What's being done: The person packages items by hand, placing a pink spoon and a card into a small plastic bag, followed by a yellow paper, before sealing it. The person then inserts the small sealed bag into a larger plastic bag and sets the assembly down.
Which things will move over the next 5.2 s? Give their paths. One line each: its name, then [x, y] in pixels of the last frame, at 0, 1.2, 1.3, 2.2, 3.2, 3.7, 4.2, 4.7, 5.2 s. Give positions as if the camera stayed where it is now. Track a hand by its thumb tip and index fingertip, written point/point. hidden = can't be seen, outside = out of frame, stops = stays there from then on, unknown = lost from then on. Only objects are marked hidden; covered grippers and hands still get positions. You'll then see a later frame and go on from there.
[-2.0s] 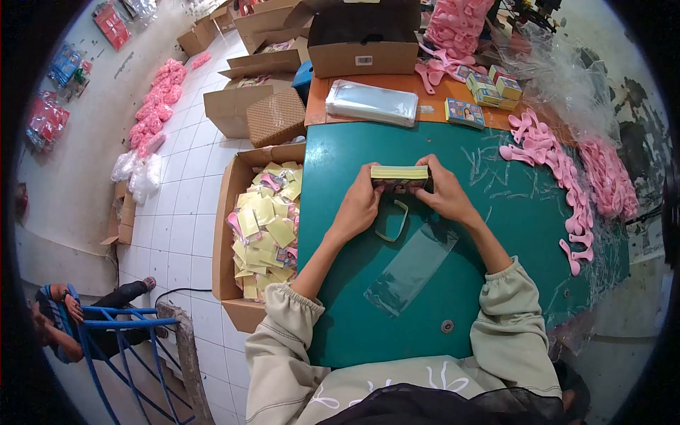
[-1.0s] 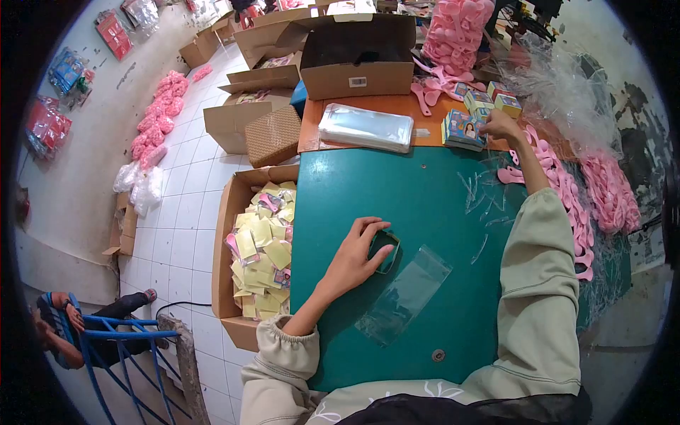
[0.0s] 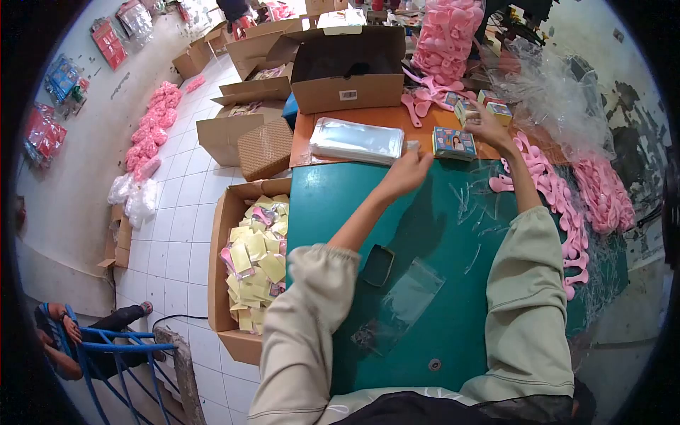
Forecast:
small clear plastic bag: [399, 306] [399, 306] [399, 306] [400, 300] [386, 321] [390, 311] [392, 266] [392, 263] [398, 300]
pink plastic spoon: hidden hidden hidden [580, 276] [438, 276] [418, 289] [373, 306] [366, 308] [370, 321]
picture card with yellow back: hidden hidden hidden hidden hidden hidden [455, 141] [439, 174] [407, 299]
left hand: [428, 153]/[423, 148] [379, 252]/[380, 235] [375, 256]/[378, 241] [386, 304]/[391, 281] [402, 292]/[399, 294] [396, 287]/[406, 293] [376, 258]/[398, 263] [371, 256]/[392, 263] [397, 288]/[404, 275]
right hand: [464, 130]/[468, 101] [479, 162]/[479, 151] [501, 176]/[501, 163] [588, 269]/[595, 257] [460, 260]/[470, 242] [437, 270]/[448, 254] [459, 135]/[466, 143] [462, 163]/[459, 160] [416, 298]/[423, 283]

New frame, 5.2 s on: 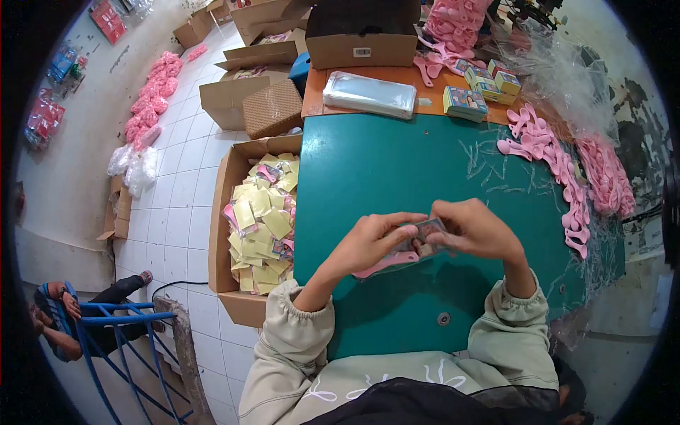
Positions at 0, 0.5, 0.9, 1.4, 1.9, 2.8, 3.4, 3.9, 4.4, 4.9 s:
small clear plastic bag: [409, 249] [414, 219] [416, 211] [396, 208] [395, 208] [394, 217] [392, 209] [390, 212] [388, 213] [257, 201]
pink plastic spoon: [385, 263] [409, 233] [416, 223] [414, 220] [412, 216] [405, 228] [410, 233] [407, 235] [405, 237] hidden
picture card with yellow back: [423, 240] [415, 214] [418, 206] [390, 191] [392, 193] [389, 199] [391, 205] [388, 207] [385, 208] [257, 198]
left hand: [413, 228]/[418, 219] [388, 230]/[389, 188] [387, 230]/[383, 185] [377, 234]/[365, 212] [381, 250]/[373, 222] [386, 247]/[391, 241] [384, 247]/[382, 239] [382, 239]/[373, 232] [381, 244]/[377, 221] [260, 228]/[248, 207]
right hand: [433, 238]/[440, 224] [437, 213]/[449, 212] [440, 200]/[449, 203] [414, 248]/[408, 220] [404, 263]/[405, 252] [545, 190]/[541, 172] [419, 241]/[421, 234] [412, 228]/[420, 225] [409, 231]/[407, 211] [516, 151]/[511, 144]

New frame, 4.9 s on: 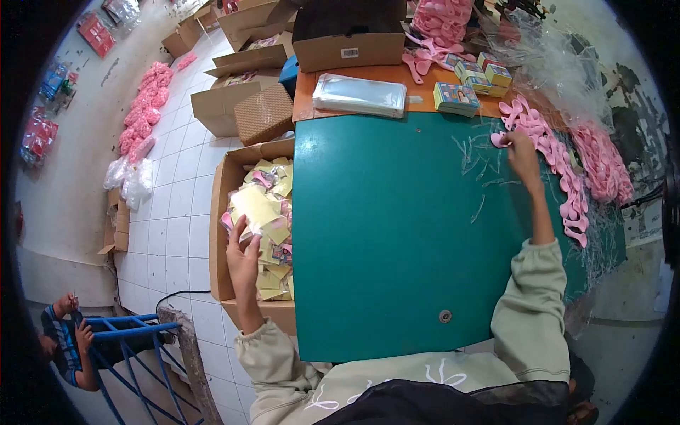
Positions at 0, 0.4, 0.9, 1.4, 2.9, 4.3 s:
bunch of clear plastic bags: hidden hidden hidden [335, 91] [344, 81] [377, 263]
left hand: [257, 236]/[244, 216] [265, 243]/[253, 228] [336, 241]/[314, 212] [334, 240]/[313, 211] [333, 240]/[313, 210] [414, 281]/[426, 258]
right hand: [509, 143]/[505, 137] [519, 140]/[516, 134] [405, 104]/[406, 102] [340, 100]/[345, 90] [348, 71]/[352, 67] [429, 243]/[425, 252]

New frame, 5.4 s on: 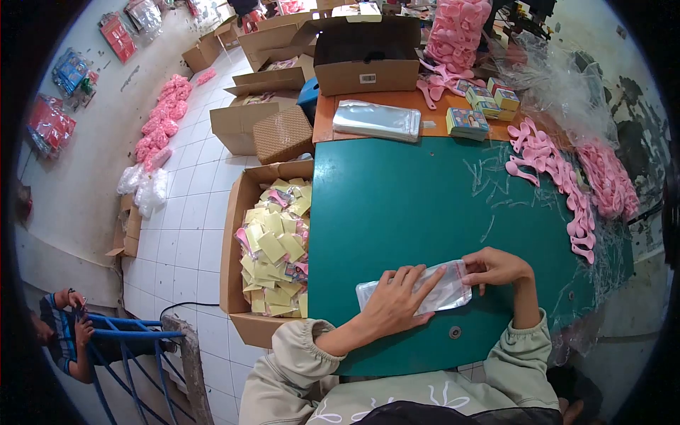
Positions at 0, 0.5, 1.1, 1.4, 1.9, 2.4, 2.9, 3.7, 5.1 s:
bunch of clear plastic bags: hidden hidden hidden hidden [367, 118] [370, 116] [372, 115] [383, 188] [414, 288]
left hand: [429, 313]/[441, 267] [429, 313]/[441, 267] [404, 251]/[402, 221] [345, 172]/[342, 166] [346, 172]/[344, 168] [346, 174]/[344, 170] [345, 172]/[344, 169] [357, 185]/[363, 183] [380, 301]/[368, 272]
right hand: [462, 281]/[462, 282] [465, 281]/[468, 288] [466, 256]/[479, 267] [423, 168]/[429, 159] [395, 130]/[398, 120] [396, 114]/[395, 113] [397, 107]/[397, 107] [422, 205]/[421, 196] [458, 279]/[460, 271]

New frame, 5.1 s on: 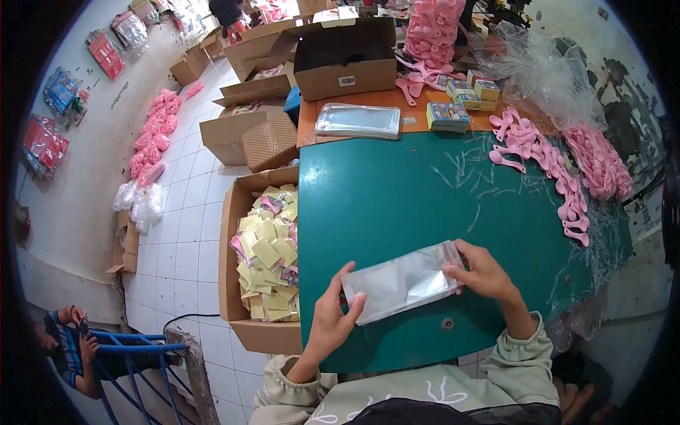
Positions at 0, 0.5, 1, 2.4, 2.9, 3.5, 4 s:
bunch of clear plastic bags: hidden hidden hidden [357, 118] [353, 106] [348, 162] [358, 183]
left hand: [366, 295]/[353, 267] [386, 318]/[387, 260] [365, 290]/[350, 240] [358, 227]/[357, 203] [357, 226]/[356, 204] [329, 169]/[344, 171] [326, 180]/[331, 176]
right hand: [444, 269]/[447, 262] [433, 305]/[420, 255] [440, 262]/[428, 230] [391, 122]/[391, 114] [385, 95]/[389, 95] [393, 154]/[388, 148] [410, 187]/[402, 177]

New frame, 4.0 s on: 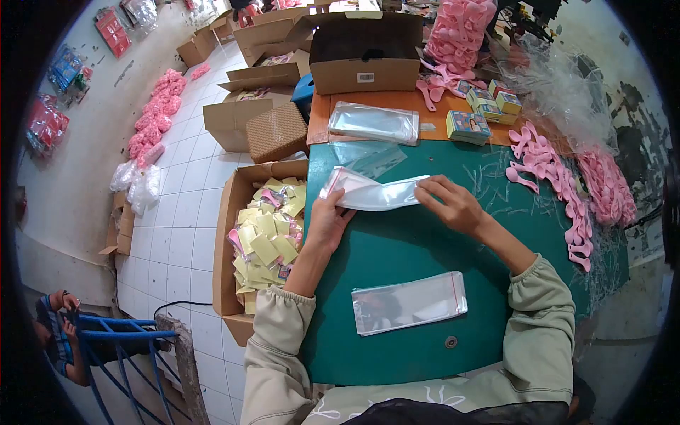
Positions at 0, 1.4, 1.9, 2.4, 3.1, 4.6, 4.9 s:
bunch of clear plastic bags: [374, 192] [390, 213] [390, 216] [425, 218] [421, 304] [412, 304] [412, 304]
single clear plastic bag: [372, 160] [372, 160] [372, 160] [372, 160] [372, 160] [359, 149] [360, 147]
left hand: [339, 185]/[344, 180] [362, 191]/[367, 177] [375, 187]/[376, 173] [408, 235]/[393, 212] [406, 312]/[408, 269] [374, 261]/[374, 236] [373, 260]/[374, 237]
right hand: [430, 202]/[423, 192] [404, 189]/[395, 177] [415, 200]/[392, 149] [450, 202]/[450, 180] [462, 309]/[477, 261] [399, 139]/[398, 136] [395, 135]/[396, 132]

